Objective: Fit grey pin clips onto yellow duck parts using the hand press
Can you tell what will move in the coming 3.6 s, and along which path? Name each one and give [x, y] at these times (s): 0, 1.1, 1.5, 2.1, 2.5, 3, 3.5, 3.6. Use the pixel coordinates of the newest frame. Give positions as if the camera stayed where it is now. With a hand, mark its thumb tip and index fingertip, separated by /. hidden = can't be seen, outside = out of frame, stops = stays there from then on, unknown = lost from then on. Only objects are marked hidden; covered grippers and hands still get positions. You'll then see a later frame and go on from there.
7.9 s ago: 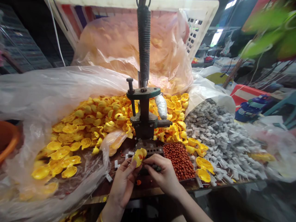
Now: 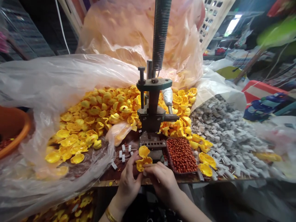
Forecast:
yellow duck shell: [144, 160] [139, 154] [141, 152] [144, 151] [142, 144] [142, 141] stops
grey pin clip: hidden [141, 160] [137, 155] hidden hidden hidden hidden hidden
small red duck beak: hidden hidden [164, 153] [145, 155] [146, 146] stops
left hand: [139, 168]/[136, 151] [141, 162]/[141, 152] [140, 157]/[138, 151] [141, 154]/[141, 151] [141, 149]/[139, 144] [141, 144]/[141, 142] stops
right hand: [149, 173]/[145, 174] [178, 147]/[174, 150] [165, 153]/[163, 153] [147, 160]/[145, 159] [147, 151]/[148, 151] stops

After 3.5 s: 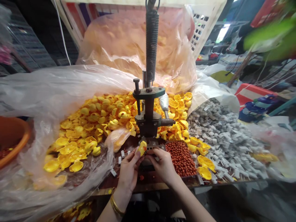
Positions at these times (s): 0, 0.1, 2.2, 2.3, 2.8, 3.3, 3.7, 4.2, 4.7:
yellow duck shell: [96, 151] [96, 151] [96, 151] [103, 146] [138, 160] [142, 166] [139, 164] [135, 157] [140, 154]
grey pin clip: hidden hidden hidden hidden [161, 149] [151, 164] [142, 176] [134, 163] [135, 158]
left hand: [141, 151]/[141, 147] [141, 152]/[141, 148] [100, 149]/[92, 144] [101, 149]/[95, 144] [136, 165]/[138, 166] [142, 176]/[142, 169] [141, 171]/[139, 157] [139, 166]/[138, 160] [138, 160]/[137, 156]
right hand: [148, 155]/[146, 156] [148, 155]/[146, 156] [197, 126]/[197, 123] [196, 126]/[197, 122] [162, 150]/[162, 149] [151, 167]/[153, 163] [145, 176]/[142, 171] [170, 153]/[166, 150] [167, 153]/[164, 154]

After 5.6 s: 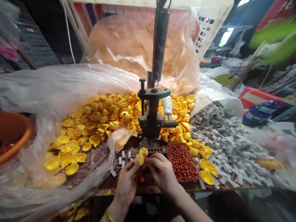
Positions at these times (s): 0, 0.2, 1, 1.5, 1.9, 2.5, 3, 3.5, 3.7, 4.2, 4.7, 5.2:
press lever with wrapped handle: [167, 105] [167, 105] [180, 82] [167, 105] stops
yellow duck shell: [142, 155] [141, 154] [147, 145] hidden hidden hidden hidden hidden hidden hidden hidden hidden
yellow duck shell: hidden hidden hidden hidden [119, 138] [139, 172] [147, 168] [137, 158] [135, 155] [136, 156] [140, 157] [140, 158]
grey pin clip: hidden hidden hidden hidden [195, 131] [172, 151] [148, 173] [134, 164] [132, 161] hidden hidden hidden
left hand: [140, 163]/[140, 160] [142, 157]/[143, 153] [151, 147]/[151, 145] [104, 139]/[103, 134] [121, 144]/[114, 140] [134, 180]/[132, 171] [145, 173]/[146, 164] [140, 166]/[137, 163] [136, 164]/[135, 158] [135, 162]/[134, 156] [138, 162]/[139, 156] [138, 161]/[141, 156]
right hand: [148, 161]/[144, 162] [146, 158]/[149, 155] [182, 73]/[172, 83] [199, 126]/[198, 127] [194, 133]/[196, 129] [147, 181]/[141, 181] [153, 172]/[149, 167] [173, 155]/[171, 158] [173, 155]/[172, 158] [175, 157]/[173, 160] [154, 167]/[151, 168] [146, 163]/[145, 162]

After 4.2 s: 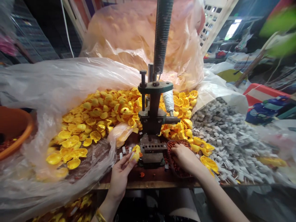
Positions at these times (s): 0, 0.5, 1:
left hand: [136, 158]/[134, 151] [138, 158]/[139, 152] [138, 157]/[141, 152]
right hand: [175, 153]/[173, 156] [154, 163]/[151, 164] [146, 159]/[145, 158]

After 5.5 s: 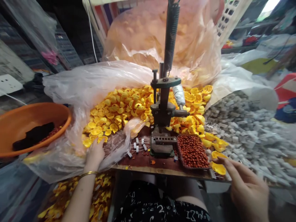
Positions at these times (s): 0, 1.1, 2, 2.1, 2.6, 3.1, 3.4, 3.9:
yellow duck shell: [101, 139] [153, 174] [134, 161] [132, 159] [144, 152] [154, 150] [145, 143] [154, 142]
grey pin clip: hidden hidden hidden hidden hidden hidden [145, 147] [152, 144]
left hand: [102, 146]/[105, 139] [159, 184]/[155, 166] [138, 165]/[132, 159] [136, 163]/[131, 157] [144, 159]/[138, 149] [151, 159]/[153, 149] [148, 150]/[146, 143] [152, 145]/[153, 144]
right hand: [223, 161]/[221, 160] [159, 183]/[159, 171] [144, 147]/[141, 147] [145, 146]/[142, 146] [149, 163]/[146, 157] [155, 162]/[152, 159] [184, 140]/[181, 142] [165, 147]/[162, 148]

